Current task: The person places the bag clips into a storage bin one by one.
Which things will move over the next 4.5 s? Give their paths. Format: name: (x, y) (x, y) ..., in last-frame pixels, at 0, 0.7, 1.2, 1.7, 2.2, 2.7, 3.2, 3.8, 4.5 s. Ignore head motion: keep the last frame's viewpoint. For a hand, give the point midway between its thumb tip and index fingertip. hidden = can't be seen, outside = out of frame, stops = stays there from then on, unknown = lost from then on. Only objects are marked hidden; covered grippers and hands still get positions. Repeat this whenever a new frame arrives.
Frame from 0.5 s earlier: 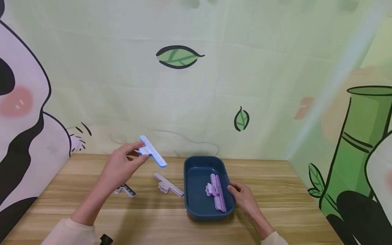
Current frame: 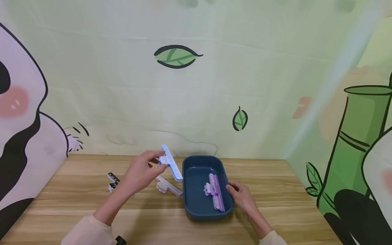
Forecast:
light blue bag clip: (171, 163) (189, 174) (197, 180) (201, 183) (202, 187) (202, 194) (199, 192) stops
left hand: (166, 156) (185, 165) (192, 171) (197, 175) (200, 177) (201, 177) (197, 171) (176, 167) (162, 170)

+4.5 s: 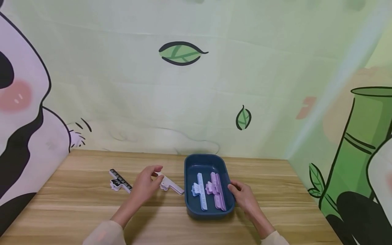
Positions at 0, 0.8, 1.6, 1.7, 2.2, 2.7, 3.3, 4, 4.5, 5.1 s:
pale pinkish-white bag clip: (169, 184) (170, 183) (169, 182) (169, 183) (168, 182) (164, 174) (162, 159) (163, 136) (164, 133) (166, 136)
left hand: (164, 168) (165, 177) (166, 178) (166, 178) (164, 176) (162, 169) (159, 156) (158, 134) (159, 132) (162, 134)

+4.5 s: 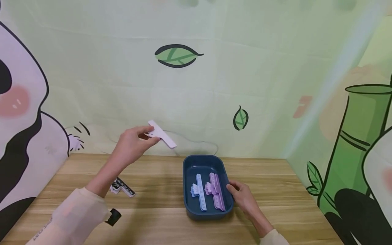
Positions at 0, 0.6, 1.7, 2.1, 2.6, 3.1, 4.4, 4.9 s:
pale pinkish-white bag clip: (161, 135) (164, 138) (179, 155) (186, 164) (192, 173) (197, 179) (206, 192) (206, 192)
left hand: (157, 133) (160, 136) (175, 150) (182, 157) (190, 166) (194, 172) (192, 172) (178, 165)

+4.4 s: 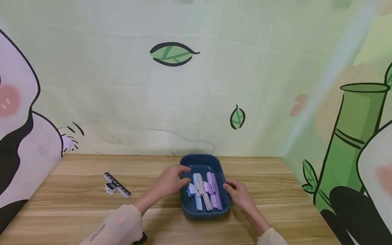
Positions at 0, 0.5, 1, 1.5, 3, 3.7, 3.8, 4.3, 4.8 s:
left hand: (189, 171) (175, 165) (154, 158) (136, 156) (111, 170) (115, 177) stops

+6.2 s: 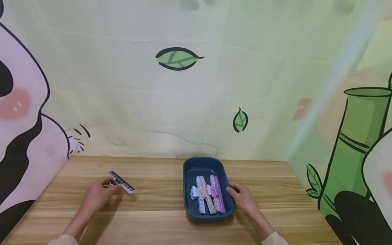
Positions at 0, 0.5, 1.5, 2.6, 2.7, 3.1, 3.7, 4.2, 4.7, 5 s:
black piano-pattern bag clip: (121, 182) (121, 175) (122, 155) (120, 150) (123, 151) (133, 153) (151, 157) (168, 161) (180, 166) (186, 169)
left hand: (120, 176) (121, 169) (122, 152) (119, 147) (122, 148) (132, 150) (149, 152) (164, 155) (175, 160) (181, 163)

